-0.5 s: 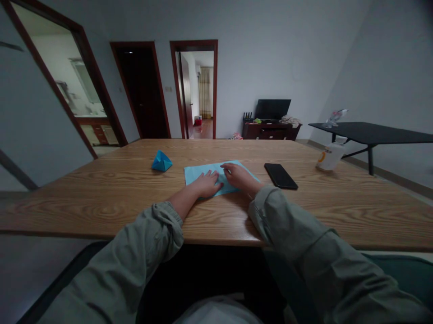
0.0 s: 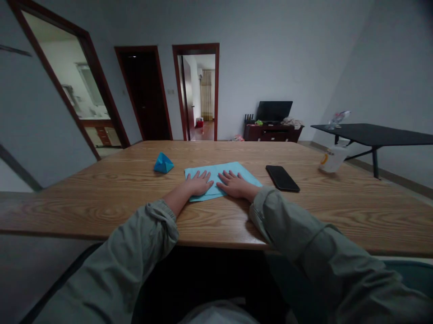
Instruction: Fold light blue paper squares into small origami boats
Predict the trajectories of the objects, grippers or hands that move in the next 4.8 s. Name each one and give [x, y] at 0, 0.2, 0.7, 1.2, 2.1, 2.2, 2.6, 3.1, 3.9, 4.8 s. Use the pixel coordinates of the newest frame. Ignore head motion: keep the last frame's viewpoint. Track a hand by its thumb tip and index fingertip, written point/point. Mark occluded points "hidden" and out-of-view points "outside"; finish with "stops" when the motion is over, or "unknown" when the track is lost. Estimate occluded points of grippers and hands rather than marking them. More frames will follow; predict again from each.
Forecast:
folded light blue paper: [216, 178] [216, 178] [218, 178] [214, 177] [221, 166] [221, 166] [222, 162] [214, 157] [210, 162] [216, 179]
left hand: [214, 183]/[211, 174] [212, 182]/[209, 174] [206, 183]/[209, 176] [210, 169]/[207, 163] [203, 162]/[202, 157] [202, 163]/[202, 157] [201, 161]/[196, 152] [225, 169]/[217, 151] [203, 160]/[203, 154] [202, 176]/[207, 167]
right hand: [218, 185]/[218, 176] [220, 184]/[221, 174] [226, 181]/[228, 176] [218, 172]/[219, 172] [236, 157]/[234, 156] [236, 158]/[234, 157] [238, 154]/[237, 153] [228, 153]/[216, 155] [235, 159]/[232, 158] [232, 179]/[227, 171]

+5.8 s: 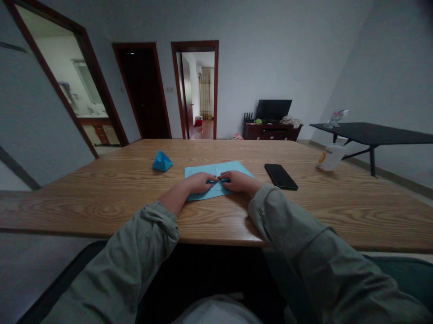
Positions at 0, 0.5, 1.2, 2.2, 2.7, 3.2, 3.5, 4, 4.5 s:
left hand: [213, 186]/[220, 182] [213, 187]/[220, 183] [216, 194]/[217, 182] [216, 184]/[215, 182] [209, 182]/[210, 181] [204, 180]/[206, 178] [201, 178]/[201, 174] [202, 179]/[199, 178] [202, 182]/[199, 179]
right hand: [225, 184]/[217, 179] [216, 167]/[214, 165] [215, 178]/[211, 174] [221, 189]/[218, 180] [224, 183]/[222, 178] [228, 178]/[225, 176] stops

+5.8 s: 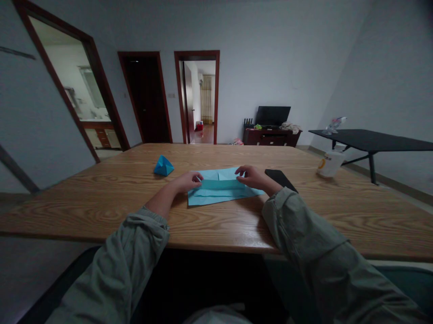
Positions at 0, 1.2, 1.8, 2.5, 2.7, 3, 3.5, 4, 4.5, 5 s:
folded light blue paper: [219, 182] [219, 181] [218, 180] [217, 179] [216, 179] [215, 179] [214, 176] [230, 158] [226, 167] [218, 177]
left hand: [201, 185]/[203, 181] [203, 187]/[205, 183] [202, 184]/[204, 181] [219, 192]/[219, 183] [220, 192]/[217, 181] [209, 179]/[210, 178] [210, 173]/[213, 165] [214, 163]/[208, 159] [216, 174]/[214, 172] [205, 182]/[204, 181]
right hand: [239, 178]/[236, 175] [235, 185]/[230, 181] [236, 181]/[232, 178] [218, 189]/[213, 183] [219, 189]/[216, 182] [218, 189]/[216, 182] [219, 188]/[217, 172] [232, 160]/[226, 158] [238, 160]/[238, 159] [237, 173]/[236, 172]

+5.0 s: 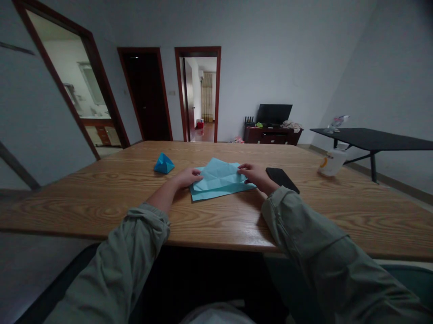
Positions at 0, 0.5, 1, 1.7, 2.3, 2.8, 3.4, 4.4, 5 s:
left hand: [205, 180]/[204, 179] [196, 184]/[203, 179] [202, 181]/[201, 178] [200, 179]/[200, 173] [199, 179]/[195, 175] [200, 180]/[197, 179] [198, 181]/[198, 179] [212, 183]/[207, 174] [213, 175]/[210, 161]
right hand: [238, 171]/[237, 170] [239, 179]/[236, 179] [240, 174]/[235, 176] [235, 180]/[236, 180] [236, 176]/[239, 171] [236, 178]/[238, 178] [236, 179]/[237, 179] [220, 185]/[224, 174] [221, 181]/[222, 172]

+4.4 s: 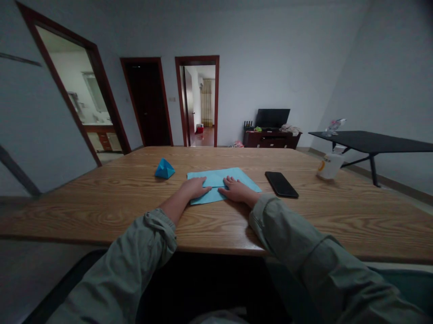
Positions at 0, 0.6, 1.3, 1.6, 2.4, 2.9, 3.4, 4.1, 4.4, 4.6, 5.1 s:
folded light blue paper: [215, 181] [213, 178] [214, 172] [217, 162] [213, 164] [216, 168] [214, 169] [217, 172] [218, 173] [217, 176] [217, 187]
left hand: [212, 188]/[207, 179] [213, 181]/[210, 167] [205, 167]/[204, 167] [208, 164]/[207, 166] [218, 168]/[215, 163] [217, 173]/[217, 164] [211, 173]/[205, 164] [212, 173]/[211, 162] [208, 171]/[210, 166] [206, 173]/[210, 171] [205, 185]/[213, 179]
right hand: [219, 190]/[224, 180] [220, 186]/[221, 178] [225, 177]/[221, 176] [225, 172]/[221, 166] [216, 174]/[213, 165] [218, 176]/[216, 163] [221, 173]/[220, 161] [223, 172]/[223, 166] [228, 172]/[226, 168] [228, 173]/[225, 171] [227, 183]/[225, 181]

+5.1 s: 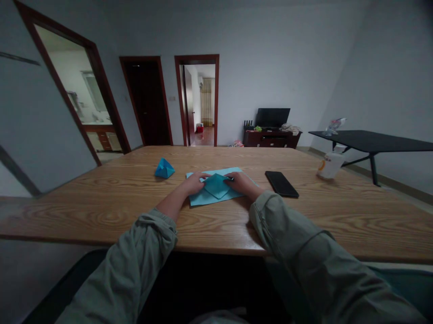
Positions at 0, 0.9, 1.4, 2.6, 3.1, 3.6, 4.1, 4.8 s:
folded light blue paper: [216, 185] [216, 186] [216, 186] [216, 184] [215, 186] [218, 182] [220, 173] [217, 176]
left hand: [204, 184]/[212, 177] [206, 195]/[208, 192] [207, 184]/[209, 183] [211, 189]/[211, 177] [213, 192]/[213, 175] [216, 181]/[214, 175] [215, 178]/[211, 167] [215, 180]/[215, 175]
right hand: [226, 182]/[224, 180] [227, 196]/[224, 191] [224, 183]/[227, 189] [216, 185]/[220, 171] [215, 185]/[219, 171] [216, 176]/[214, 176] [223, 166]/[222, 167] [219, 175]/[215, 174]

